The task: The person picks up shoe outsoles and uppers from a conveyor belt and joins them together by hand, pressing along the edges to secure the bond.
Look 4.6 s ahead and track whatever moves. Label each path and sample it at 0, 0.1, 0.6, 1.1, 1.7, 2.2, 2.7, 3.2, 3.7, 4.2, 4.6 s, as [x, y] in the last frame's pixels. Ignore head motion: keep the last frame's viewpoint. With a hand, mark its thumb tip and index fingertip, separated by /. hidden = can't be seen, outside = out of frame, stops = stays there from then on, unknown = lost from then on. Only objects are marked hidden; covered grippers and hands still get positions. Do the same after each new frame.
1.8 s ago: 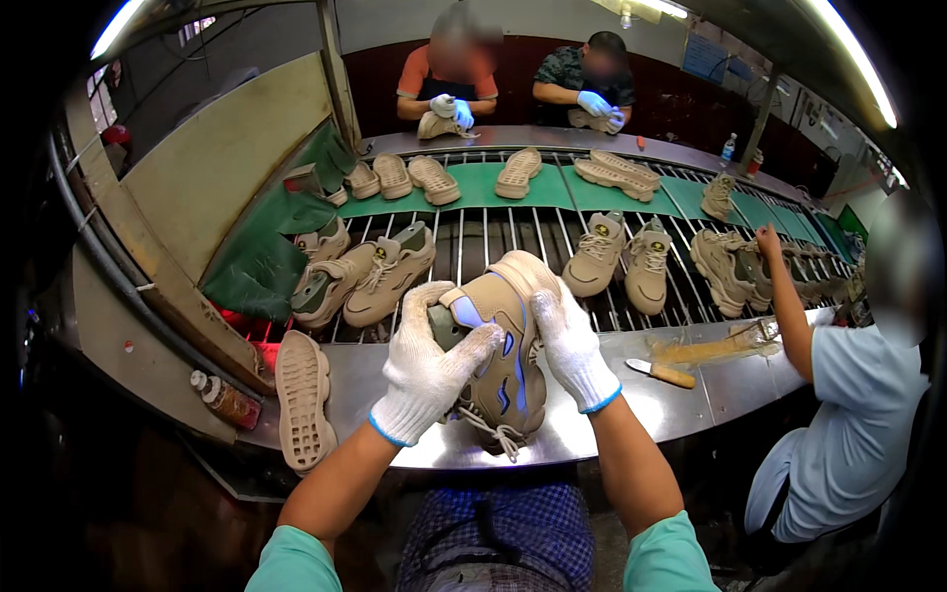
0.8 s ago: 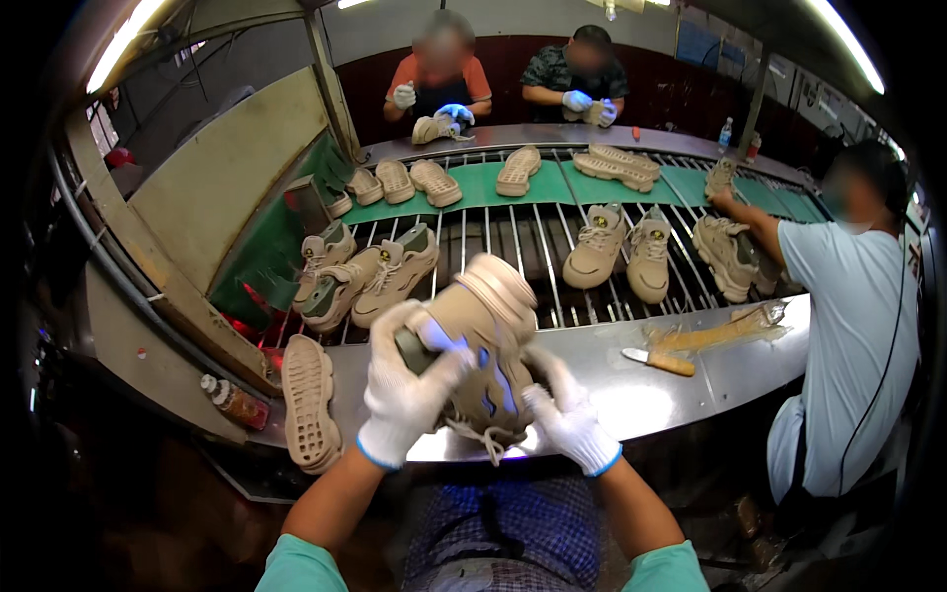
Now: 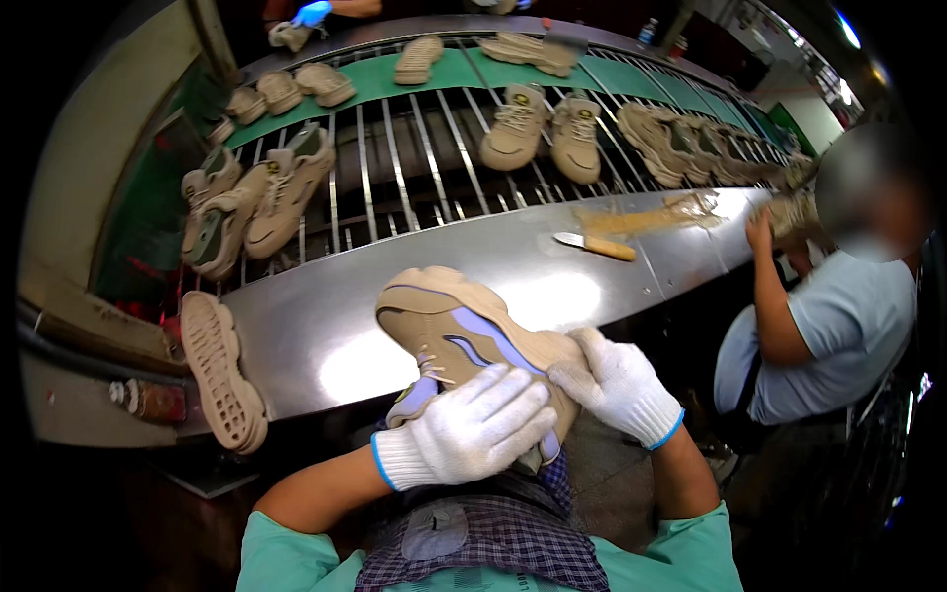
beige sneaker with sole attached: [473, 348] [449, 349] [425, 353] [420, 351] [387, 304] [446, 166] stops
beige rubber outsole: [222, 370] [222, 370] [222, 370] [222, 370] [222, 370] [222, 370] [222, 370] [222, 370] [261, 370] [272, 312] [272, 312]
beige laced shoe upper: [290, 189] [290, 189] [290, 189] [290, 189] [290, 189] [304, 177] [312, 193] [456, 369] [501, 405] [493, 411] [495, 410]
beige laced shoe upper: [228, 222] [228, 222] [228, 222] [228, 222] [228, 222] [228, 222] [228, 222] [228, 222] [228, 222] [250, 187] [274, 135]
left hand: [528, 439]/[541, 411] [505, 444]/[524, 424] [480, 452]/[493, 431] [470, 451]/[481, 425] [349, 329]/[338, 289] [312, 242]/[285, 198] [316, 219]/[313, 230] [349, 374]/[341, 304] [251, 291]/[234, 287] [246, 205]/[233, 214] [287, 212]/[278, 209]
right hand: [549, 368]/[572, 337] [517, 382]/[543, 349] [439, 322]/[444, 303] [473, 361]/[464, 326] [428, 316]/[398, 315] [483, 296]/[482, 273] [463, 280]/[463, 268] [503, 330]/[452, 380] [534, 385]/[500, 391] [519, 402]/[497, 406] [524, 396]/[495, 408]

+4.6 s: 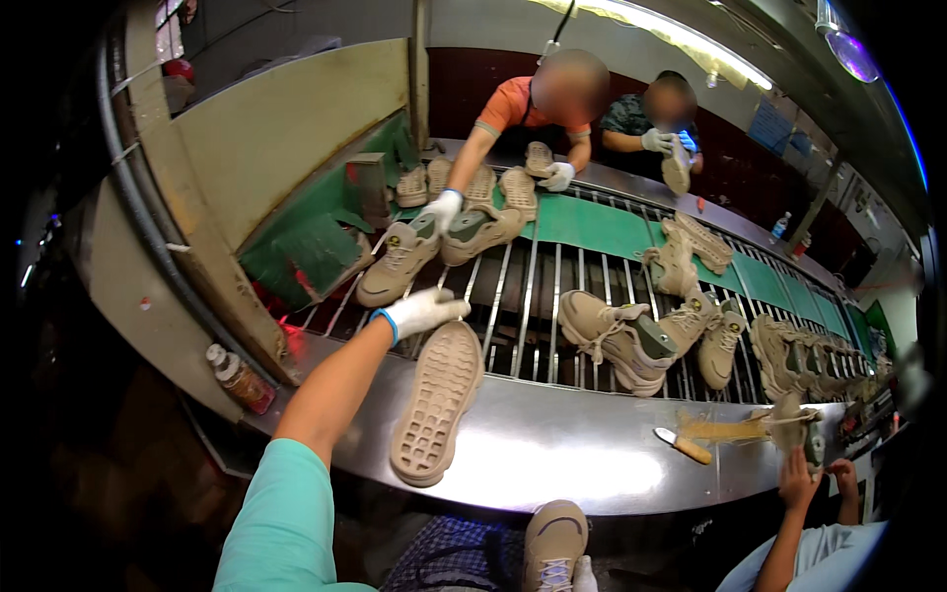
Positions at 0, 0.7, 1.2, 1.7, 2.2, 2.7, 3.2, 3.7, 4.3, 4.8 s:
beige rubber outsole: [436, 403] [519, 535] [521, 548] [514, 540] [512, 552] [543, 538] [534, 545] [550, 532] [496, 536] [501, 563]
beige laced shoe upper: [555, 551] [559, 565] [548, 577] [544, 575] [541, 575] [562, 572] [555, 576] [562, 575] [442, 563] [452, 549]
left hand: [466, 314]/[450, 301] [532, 518]/[540, 464] [534, 573]/[560, 504] [529, 567]/[551, 506] [545, 559]/[572, 504] [528, 561]/[548, 507] [525, 562]/[550, 516] [519, 576]/[540, 544] [460, 515]/[476, 457] [470, 523]/[479, 472]
right hand: [582, 547]/[549, 548] [613, 551]/[555, 538] [575, 566]/[532, 553] [563, 560]/[523, 548] [561, 563]/[522, 546] [596, 564]/[550, 550] [588, 560]/[543, 546] [586, 558]/[543, 544] outside/[496, 577] [497, 509]/[502, 481]

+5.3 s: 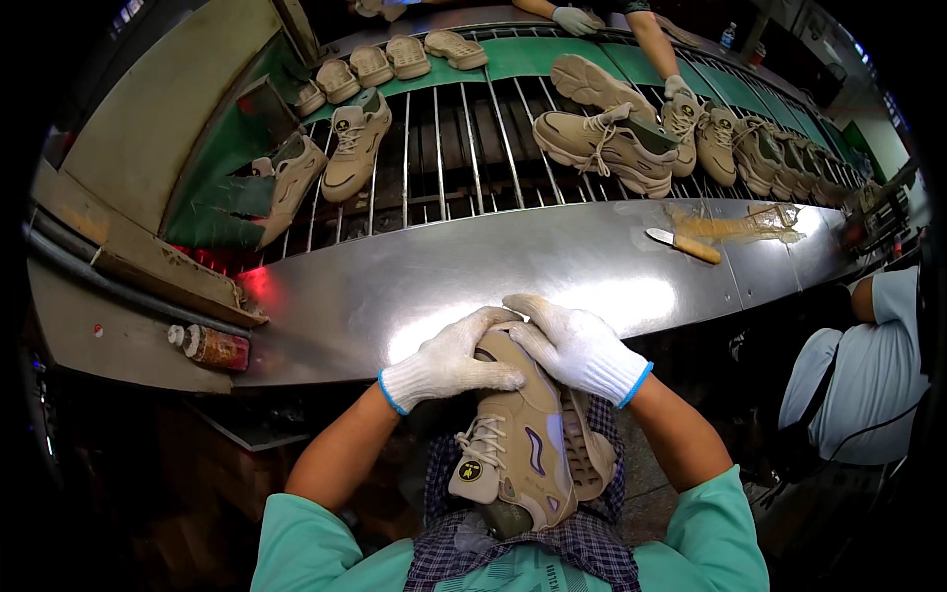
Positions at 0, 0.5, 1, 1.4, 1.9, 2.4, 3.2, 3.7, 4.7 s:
beige rubber outsole: [583, 437] [579, 450] [574, 425] [565, 428] [552, 414] [559, 434] [565, 436] [571, 422] [584, 422]
beige laced shoe upper: [518, 437] [515, 448] [513, 434] [507, 433] [505, 447] [505, 442] [500, 430] [506, 441] [529, 431]
left hand: [523, 383]/[511, 320] [561, 377]/[540, 331] [513, 396]/[500, 317] [512, 395]/[500, 329] [527, 376]/[521, 337] [532, 356]/[513, 344] [478, 311]/[487, 310] [450, 299]/[494, 309] [526, 462]/[528, 382]
right hand: [521, 333]/[518, 299] [562, 399]/[572, 338] [543, 355]/[544, 322] [533, 359]/[532, 343] [554, 437]/[560, 365] [550, 399]/[546, 342] [533, 358]/[530, 330] [484, 316]/[508, 333] [586, 378]/[553, 331]

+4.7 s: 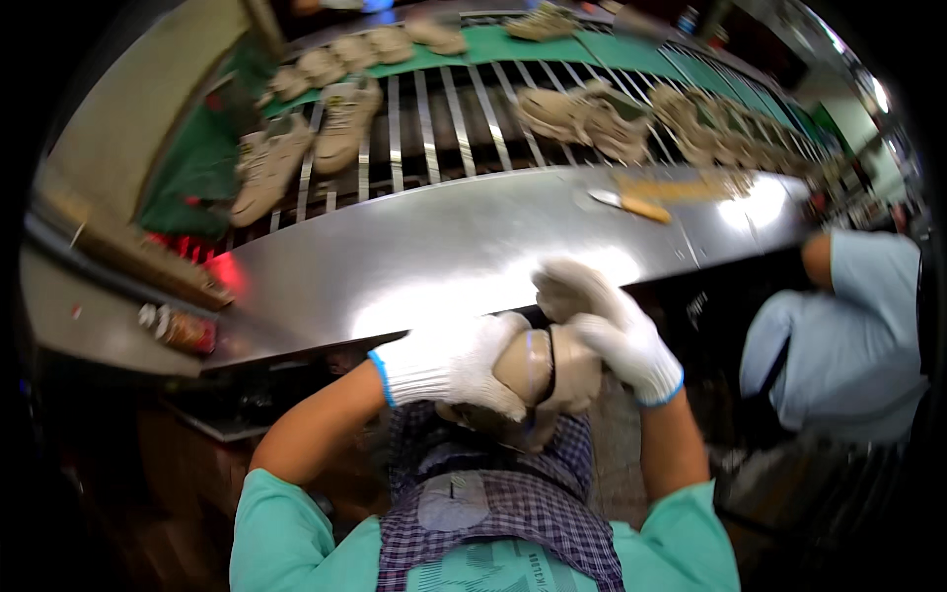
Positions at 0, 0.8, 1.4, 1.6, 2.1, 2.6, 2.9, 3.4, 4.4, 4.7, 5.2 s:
beige rubber outsole: [574, 373] [533, 404] [533, 389] [529, 391] [479, 395] [413, 459] [422, 472] [473, 176] [460, 145] [458, 166] [436, 162]
beige laced shoe upper: [518, 385] [519, 353] [506, 343] [505, 344] [465, 347] [419, 405] [426, 418] [421, 222] [417, 197] [410, 206] [394, 209]
left hand: [516, 418]/[514, 339] [513, 332]/[511, 298] [523, 427]/[483, 387] [518, 428]/[477, 380] [405, 356]/[409, 323] [399, 348]/[430, 368] [408, 364]/[437, 386] [424, 257]/[363, 163] [409, 171]/[360, 132] [400, 179]/[350, 137] [364, 186]/[323, 145]
right hand: [574, 322]/[538, 281] [536, 440]/[549, 375] [527, 427]/[559, 367] [525, 429]/[554, 367] [484, 430]/[511, 373] [433, 479]/[449, 437] [442, 491]/[444, 414] [509, 186]/[481, 175] [439, 163]/[463, 126] [465, 219]/[466, 195] [455, 245]/[463, 205]

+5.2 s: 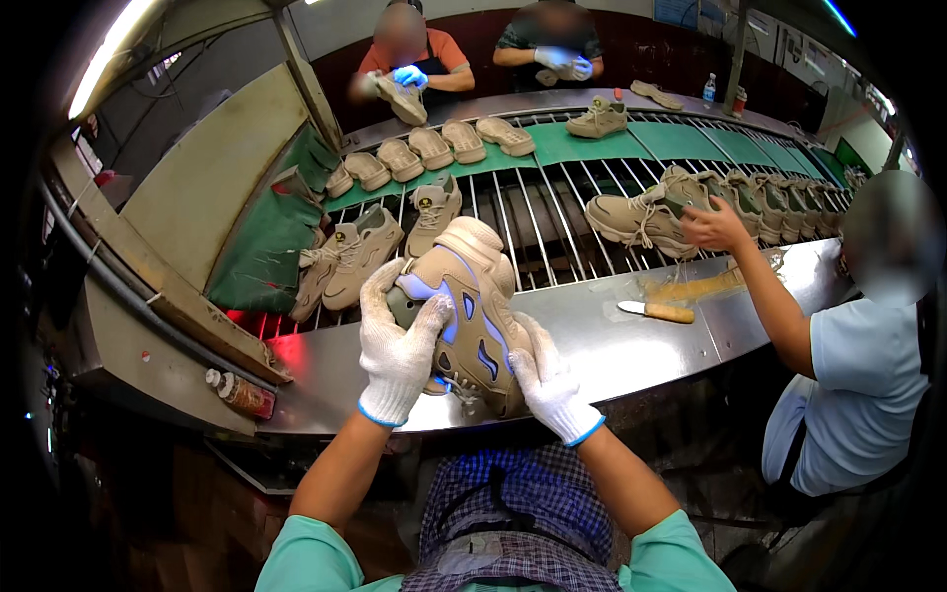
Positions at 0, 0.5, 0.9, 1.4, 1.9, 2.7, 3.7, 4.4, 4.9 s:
beige rubber outsole: [499, 281] [558, 291] [546, 357] [493, 372] [478, 363] [470, 369] [499, 371] [632, 223] [632, 223]
beige laced shoe upper: [462, 323] [529, 345] [519, 392] [462, 404] [455, 403] [441, 401] [464, 373] [608, 223] [608, 223]
left hand: [436, 304]/[399, 263] [533, 398]/[489, 325] [560, 446]/[569, 405] [508, 479]/[518, 459] [497, 478]/[508, 456] [455, 482]/[469, 467] [387, 425]/[368, 387] [362, 367]/[349, 351] [362, 351]/[349, 337]
right hand: [515, 354]/[522, 317] [570, 295]/[567, 269] [600, 371]/[611, 353] [517, 422]/[555, 402] [478, 363]/[488, 359] [480, 405]/[484, 394] [502, 372]/[473, 377] [601, 215]/[627, 161] [484, 395]/[484, 394]

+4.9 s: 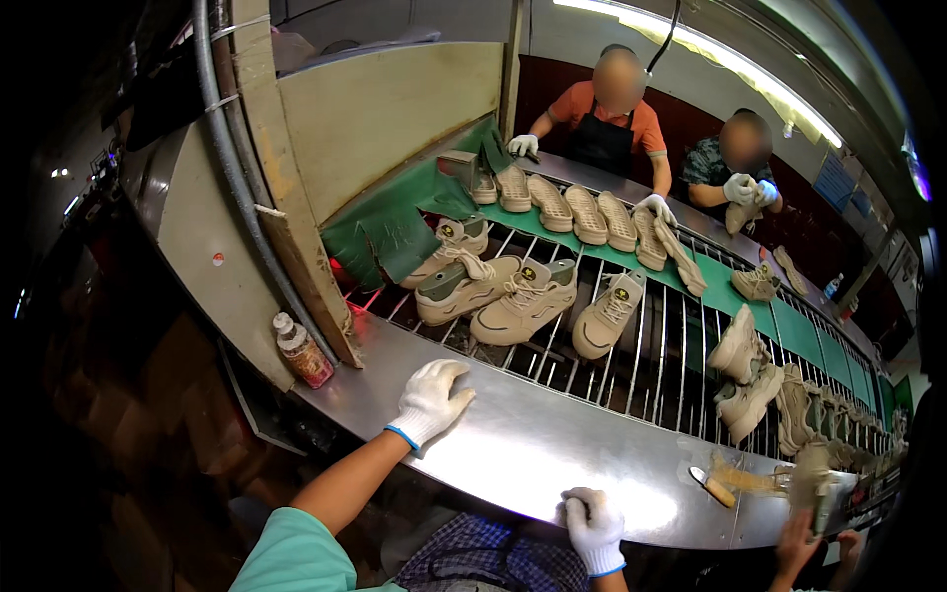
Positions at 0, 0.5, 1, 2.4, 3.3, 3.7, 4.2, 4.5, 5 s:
beige laced shoe upper: [466, 289] [466, 289] [464, 285] [500, 188] [509, 200] stops
beige rubber outsole: hidden hidden hidden [542, 224] [580, 223] [600, 320] [419, 389] [378, 378] [372, 384]
beige rubber outsole: hidden hidden hidden [535, 253] [571, 248] [609, 341] [533, 426] [523, 415] [523, 415]
beige laced shoe upper: [447, 252] [447, 252] [447, 252] [447, 252] [447, 252] [447, 252] [447, 252] [447, 252] [478, 272]
left hand: [470, 392]/[463, 368] [454, 356]/[443, 331] [439, 302]/[416, 280] [530, 206]/[512, 201] [569, 223]/[574, 227] [575, 348]/[571, 335] [416, 412]/[411, 393] [402, 350]/[391, 318] [452, 265]/[458, 267]
right hand: [572, 500]/[571, 497] [612, 490]/[612, 484] [615, 487]/[616, 481] [589, 487]/[591, 480] [580, 478]/[583, 469] [590, 465]/[600, 452] [560, 430]/[583, 405] [574, 449]/[582, 435] [569, 469]/[575, 458]

